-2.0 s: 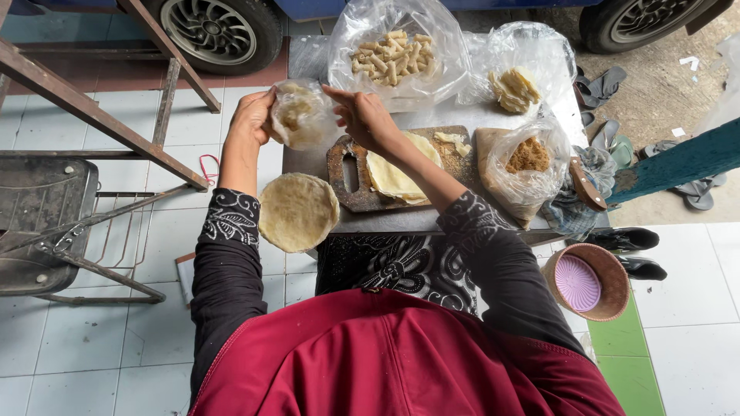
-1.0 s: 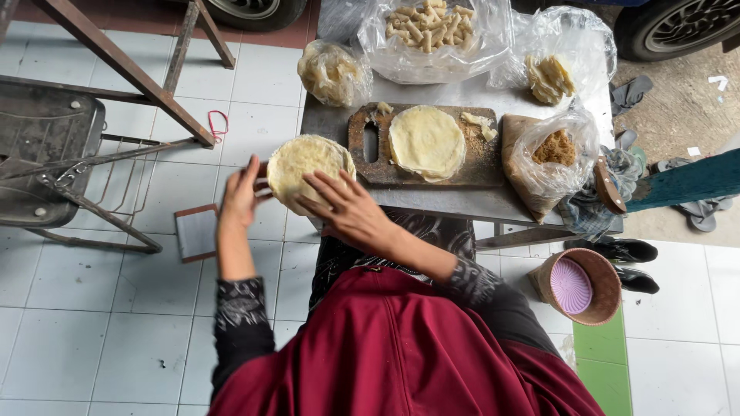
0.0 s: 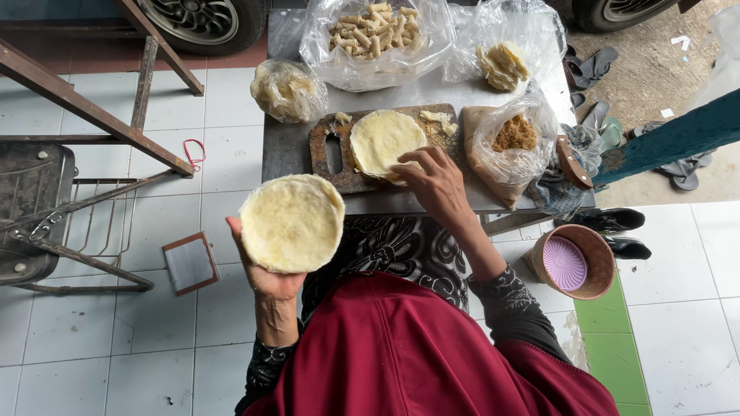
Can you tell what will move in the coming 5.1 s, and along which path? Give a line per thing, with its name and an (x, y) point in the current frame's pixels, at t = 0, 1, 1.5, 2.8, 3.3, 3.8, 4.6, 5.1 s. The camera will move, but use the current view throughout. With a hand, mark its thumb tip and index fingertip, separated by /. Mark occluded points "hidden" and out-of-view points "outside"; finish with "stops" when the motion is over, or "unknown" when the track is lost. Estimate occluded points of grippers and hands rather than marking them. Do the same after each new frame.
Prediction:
stack of round pastry wrappers: (291, 223) (359, 212) (365, 219) (366, 236) (367, 235) (372, 228) (352, 238) (357, 230)
left hand: (228, 225)/(274, 195) (360, 229)/(371, 203) (369, 230)/(357, 181) (347, 236)/(358, 219) (358, 234)/(360, 218) (368, 249)/(368, 228) (345, 261)/(344, 225) (350, 250)/(343, 237)
right hand: (400, 182)/(395, 168) (389, 226)/(379, 231) (375, 235)/(377, 227) (394, 227)/(392, 229) (383, 233)/(386, 228) (389, 218)/(390, 211) (369, 237)/(369, 221) (371, 232)/(372, 217)

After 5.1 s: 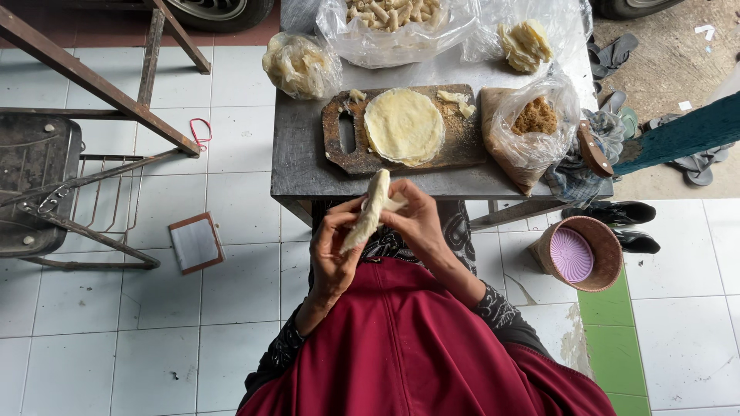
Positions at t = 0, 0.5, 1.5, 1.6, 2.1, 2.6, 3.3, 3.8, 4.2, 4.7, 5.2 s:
stack of round pastry wrappers: (369, 211) (346, 215) (272, 221) (268, 225) (278, 214) (312, 216) (321, 186) (354, 185) (350, 189) (360, 183) (346, 191)
thin round pastry wrapper: hidden (379, 212) (402, 126) (403, 124) (404, 127) (401, 133) (404, 125) stops
left hand: (360, 232)/(353, 219) (331, 227)/(325, 224) (239, 232)/(232, 216) (235, 235)/(227, 218) (241, 221)/(247, 198) (270, 210)/(284, 193) (294, 193)/(305, 172) (343, 198)/(348, 187) (333, 199)/(338, 190) (363, 209)/(350, 192) (337, 203)/(337, 193)
right hand: (381, 215)/(383, 200) (396, 206)/(390, 203) (409, 140)/(403, 133) (408, 152)/(399, 140) (405, 168)/(400, 153) (377, 117)/(372, 105) (369, 201)/(365, 179) (363, 213)/(369, 205) (368, 207)/(369, 207) (364, 209)/(374, 189) (363, 207)/(367, 193)

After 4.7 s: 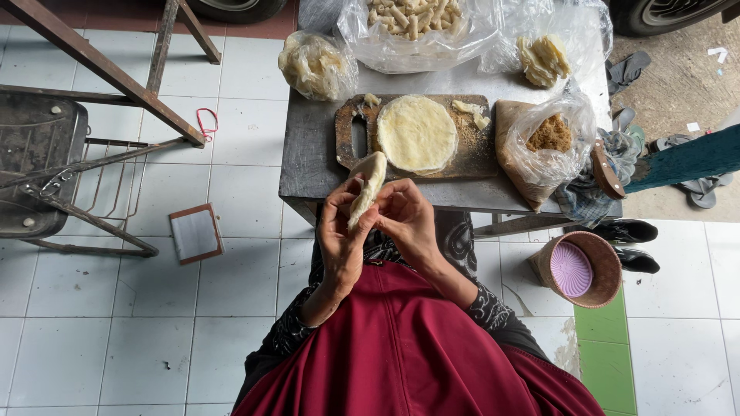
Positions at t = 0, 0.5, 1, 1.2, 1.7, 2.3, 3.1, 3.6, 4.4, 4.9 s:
stack of round pastry wrappers: (368, 188) (354, 195) (360, 208) (361, 212) (367, 203) (365, 205) (359, 222) (346, 227) (313, 155) (313, 155)
thin pale pastry wrapper layers: hidden hidden hidden hidden hidden hidden hidden (396, 222) (473, 181) (375, 207)
left hand: (369, 215)/(357, 196) (344, 207)/(344, 196) (346, 219)/(335, 202) (346, 212)/(346, 207) (372, 230)/(359, 215) (363, 228)/(347, 211) (341, 225)/(333, 209) (332, 218)/(327, 185) (331, 169)/(363, 143) (340, 191)/(384, 151)
right hand: (370, 215)/(381, 195) (369, 213)/(374, 199) (365, 220)/(365, 213) (372, 217)/(370, 213) (383, 213)/(379, 213) (382, 213)/(376, 216) (383, 214)/(388, 216) (415, 222)/(425, 202) (460, 209)/(467, 193) (423, 196)/(412, 189)

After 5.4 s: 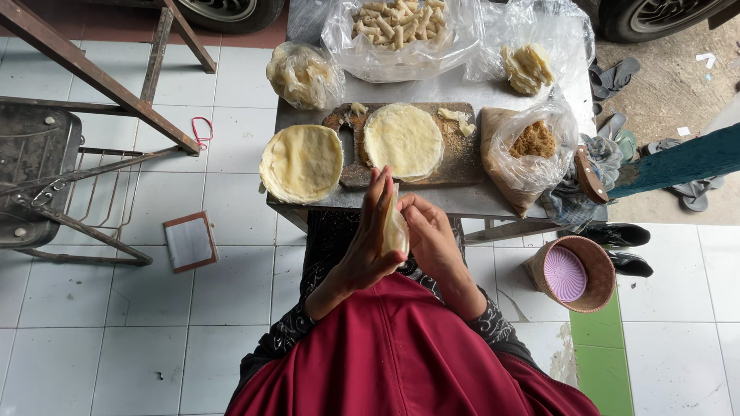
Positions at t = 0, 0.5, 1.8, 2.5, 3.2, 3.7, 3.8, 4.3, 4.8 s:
thin round pastry wrapper: hidden hidden hidden (401, 222) (459, 112) (404, 140) stops
thin pale pastry wrapper layers: (394, 225) (399, 208) (385, 228) (352, 222) (279, 217) (296, 220) (296, 222) (302, 224) (359, 209)
left hand: (402, 260)/(388, 179) (379, 223)/(395, 222) (381, 226)/(378, 214) (337, 218)/(339, 219) (249, 219)/(247, 207) (271, 218)/(270, 207) (274, 218)/(273, 207) (280, 222)/(281, 208) (324, 203)/(344, 189)
right hand: (403, 217)/(397, 214) (389, 236)/(397, 223) (411, 217)/(407, 202) (420, 213)/(413, 205) (442, 132)/(435, 130) (415, 165)/(408, 155) (416, 170)/(408, 160) (434, 120)/(416, 102) (418, 166)/(406, 150)

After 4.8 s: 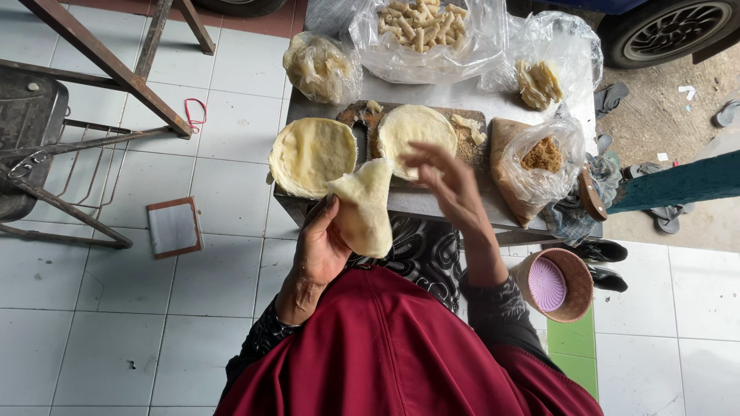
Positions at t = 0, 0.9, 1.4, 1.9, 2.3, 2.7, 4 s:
thin pale pastry wrapper layers: (363, 208) (374, 229) (372, 211) (387, 222) (402, 217) (397, 223) (383, 217)
left hand: (329, 199)/(349, 187) (335, 202)/(386, 188) (329, 207)/(374, 198) (351, 200)/(379, 180) (366, 225)/(364, 203) (358, 225)/(356, 187) (375, 233)/(373, 215)
right hand: (426, 170)/(415, 153) (378, 262)/(370, 239) (383, 248)/(384, 229) (400, 223)/(399, 218) (443, 209)/(439, 204) (442, 212)/(442, 207) (391, 248)/(400, 237)

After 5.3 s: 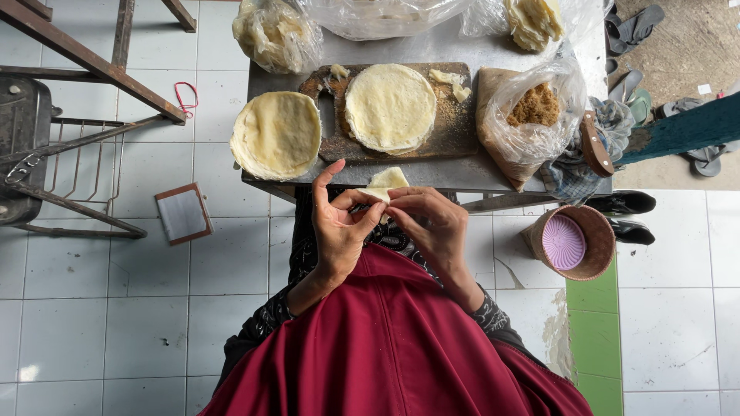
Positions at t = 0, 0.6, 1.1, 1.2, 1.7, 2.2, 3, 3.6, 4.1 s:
thin pale pastry wrapper layers: (384, 186) (391, 191) (386, 187) (388, 185) (390, 196) (387, 198) (387, 204) (396, 203) (400, 196)
left hand: (381, 204)/(343, 161) (382, 194)/(353, 148) (387, 187)/(361, 144) (381, 185)/(353, 142) (375, 190)/(359, 159) (378, 191)/(363, 159) (385, 198)/(376, 174) (399, 195)/(392, 171) (384, 188)/(379, 182)
right hand: (392, 210)/(395, 203) (405, 188)/(406, 183) (409, 185)/(423, 170) (417, 179)/(428, 164) (411, 184)/(409, 175) (409, 190)/(406, 167) (409, 180)/(406, 179) (418, 180)/(411, 178) (431, 174)/(425, 172)

